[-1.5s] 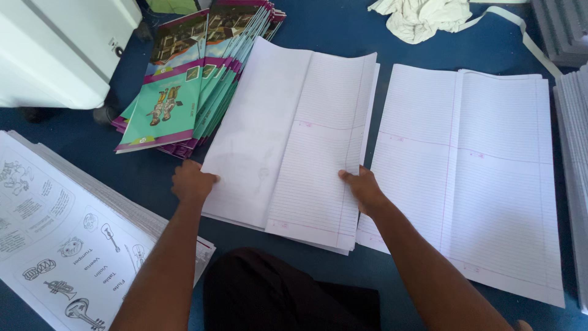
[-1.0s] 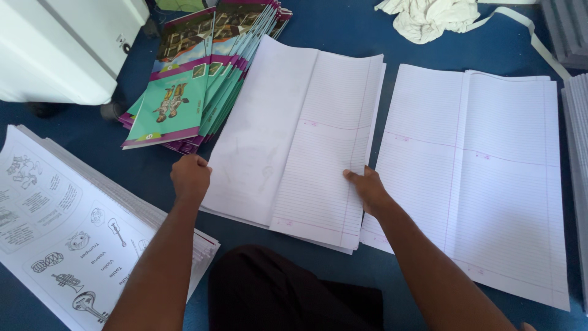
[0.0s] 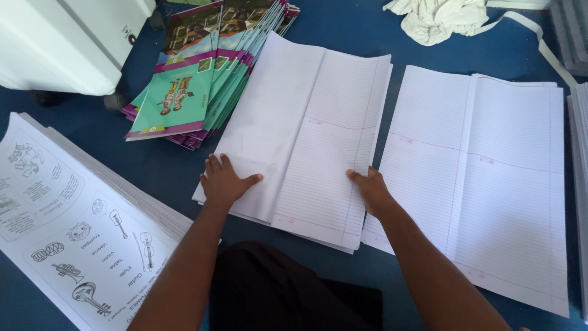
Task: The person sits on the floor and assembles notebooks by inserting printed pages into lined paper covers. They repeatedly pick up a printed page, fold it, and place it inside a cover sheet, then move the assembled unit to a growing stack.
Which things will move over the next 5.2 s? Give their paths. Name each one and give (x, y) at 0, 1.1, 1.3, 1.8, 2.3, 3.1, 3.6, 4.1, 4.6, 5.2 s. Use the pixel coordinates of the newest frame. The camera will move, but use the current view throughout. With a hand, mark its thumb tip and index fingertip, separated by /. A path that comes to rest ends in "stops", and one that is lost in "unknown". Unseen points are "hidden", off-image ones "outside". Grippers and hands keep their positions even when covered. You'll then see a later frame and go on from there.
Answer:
white sheet printed with musical instruments: (270, 133) (266, 134) (266, 133) (267, 134) (267, 132) (317, 120) (335, 134) (346, 131) (343, 132) (338, 127)
folded bundle of lined pages: (333, 149) (333, 147) (333, 148) (333, 147) (331, 144) (348, 148) hidden hidden hidden hidden
left hand: (263, 177)/(220, 154) (243, 182)/(230, 168) (249, 190)/(212, 182) (259, 194)/(219, 174) (223, 151)/(233, 152) (303, 154)/(307, 163) (284, 155)/(282, 156) (300, 162)/(305, 154) (299, 165)/(308, 158) (306, 158)/(314, 156)
right hand: (349, 170)/(352, 169) (348, 170)/(352, 170) (349, 171)/(352, 170) (347, 170)/(351, 169) (346, 168)/(350, 168) (349, 165)/(352, 164) (348, 170)/(350, 165) (368, 154)/(362, 152) (368, 152)/(364, 151) (367, 142)/(364, 142)

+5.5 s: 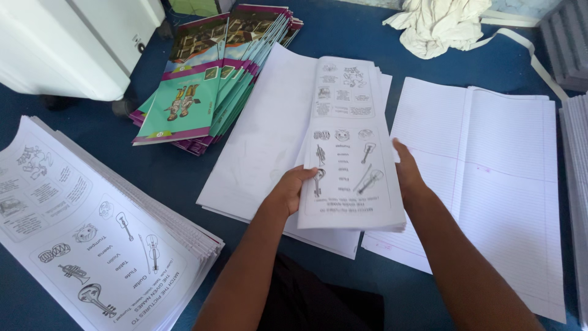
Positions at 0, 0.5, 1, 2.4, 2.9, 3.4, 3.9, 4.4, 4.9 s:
white sheet printed with musical instruments: (347, 138) (354, 147) (376, 135) (510, 84) (512, 86) (502, 76) (519, 86) (531, 68) (506, 85)
left hand: (316, 169)/(322, 168) (321, 179)/(326, 179) (340, 129)/(343, 127) (451, 122)/(451, 112) (447, 129)/(449, 120) (452, 109)/(456, 97) (456, 114)/(463, 101) (450, 104)/(452, 87) (429, 138)/(427, 129)
right hand: (396, 140)/(371, 151) (376, 168)/(376, 164) (407, 174)/(405, 164) (501, 154)/(506, 137) (504, 157)/(505, 140) (478, 185)/(480, 177) (503, 162)/(500, 153) (519, 138)/(528, 123) (496, 152)/(504, 139)

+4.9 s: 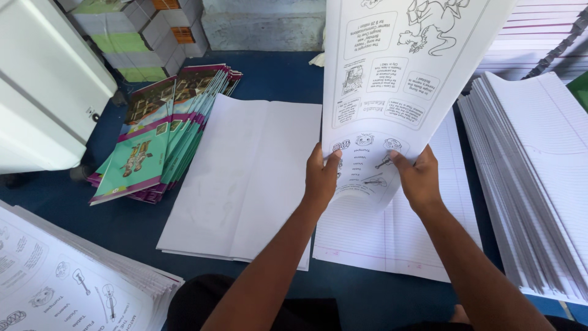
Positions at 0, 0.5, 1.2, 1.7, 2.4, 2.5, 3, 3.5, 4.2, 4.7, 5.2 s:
white sheet printed with musical instruments: (384, 101) (385, 102) (386, 98) (368, 82) (213, 94) (186, 103) (88, 178) (107, 247) (108, 268) (108, 271) (75, 278)
left hand: (340, 151)/(340, 144) (340, 147)/(342, 139) (340, 162)/(341, 157) (324, 154)/(325, 148) (164, 190)/(166, 178) (135, 202)/(136, 189) (0, 287)/(7, 267) (19, 328)/(29, 313) outside outside (95, 263)/(63, 255)
right hand: (392, 153)/(397, 142) (392, 153)/(393, 143) (389, 167)/(389, 159) (380, 167)/(379, 156) (237, 170)/(233, 156) (213, 177)/(207, 161) (100, 229)/(78, 207) (92, 270)/(82, 246) (94, 289)/(91, 264) (107, 279)/(119, 252) (180, 202)/(190, 194)

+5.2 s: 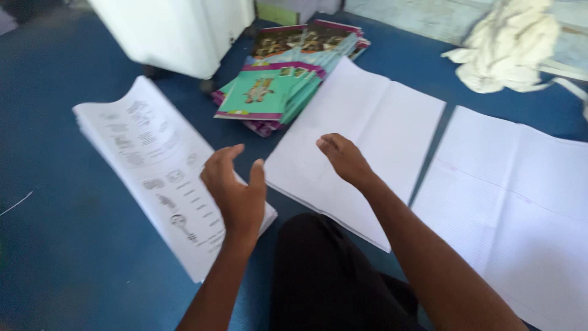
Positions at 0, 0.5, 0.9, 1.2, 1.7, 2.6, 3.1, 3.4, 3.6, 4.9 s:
left hand: (261, 166)/(242, 148) (415, 192)/(407, 187) (418, 219)/(412, 223) (420, 216)/(415, 221) (435, 207)/(421, 218) (435, 211)/(432, 218) (437, 210)/(433, 219) (437, 211)/(434, 219) (438, 212)/(434, 220) (441, 215)/(437, 217)
right hand: (319, 143)/(323, 139) (423, 224)/(430, 211) (427, 261)/(438, 236) (430, 254)/(438, 232) (440, 245)/(440, 240) outside outside outside outside outside

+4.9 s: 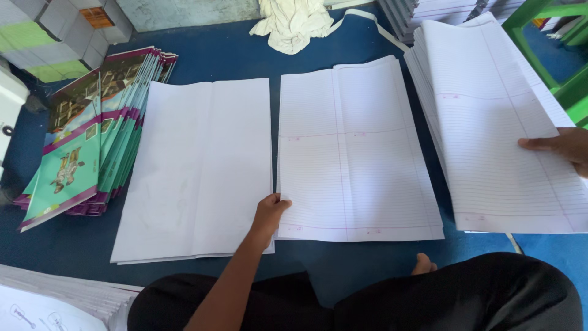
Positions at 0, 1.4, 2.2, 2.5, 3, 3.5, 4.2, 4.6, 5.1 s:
large lined sheet with pink margins: (347, 150) (337, 144) (366, 141) (378, 144) (377, 150) (369, 150) (361, 149) (358, 153) (353, 154)
folded bundle of lined pages: (496, 124) (382, 145) (403, 144) hidden hidden hidden hidden hidden hidden
left hand: (291, 200)/(293, 201) (342, 174)/(335, 154) (352, 204)/(349, 183) (353, 200)/(352, 187) (349, 205)/(351, 190) (332, 180)/(337, 183) (332, 183)/(335, 183) (331, 188)/(330, 186) (321, 183)/(323, 184)
right hand: (518, 149)/(532, 153) (399, 158)/(405, 155) (400, 166)/(402, 163) (402, 166)/(408, 158) (398, 165)/(410, 168) (391, 165)/(401, 165) (386, 150)/(391, 161) (379, 161)/(387, 173) (374, 166)/(383, 176)

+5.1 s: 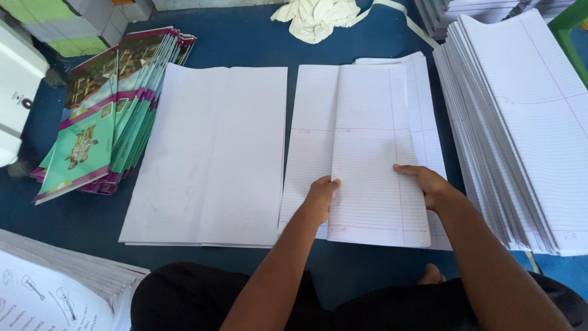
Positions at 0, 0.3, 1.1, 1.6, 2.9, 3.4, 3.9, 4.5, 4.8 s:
large lined sheet with pink margins: (375, 153) (374, 154) (298, 137) (245, 148) (252, 153) (250, 153) (253, 153) (266, 204) (267, 207)
white sheet printed with musical instruments: (213, 153) (213, 153) (213, 153) (185, 156) (189, 155) (189, 152) (208, 144) (240, 141) (244, 142)
left hand: (339, 180)/(340, 181) (337, 180)/(338, 180) (175, 183)/(172, 184) (154, 221)/(130, 215) (129, 212)/(126, 210) (153, 183)/(148, 185) (192, 183)/(195, 180) (233, 189)/(235, 185) (243, 192)/(242, 192)
right hand: (397, 167)/(404, 177) (391, 174)/(400, 176) (312, 159)/(319, 156) (263, 170)/(270, 166) (265, 177)/(273, 173) (265, 174)/(272, 171) (263, 170)/(270, 167) (261, 173)/(267, 170) (261, 173)/(269, 172)

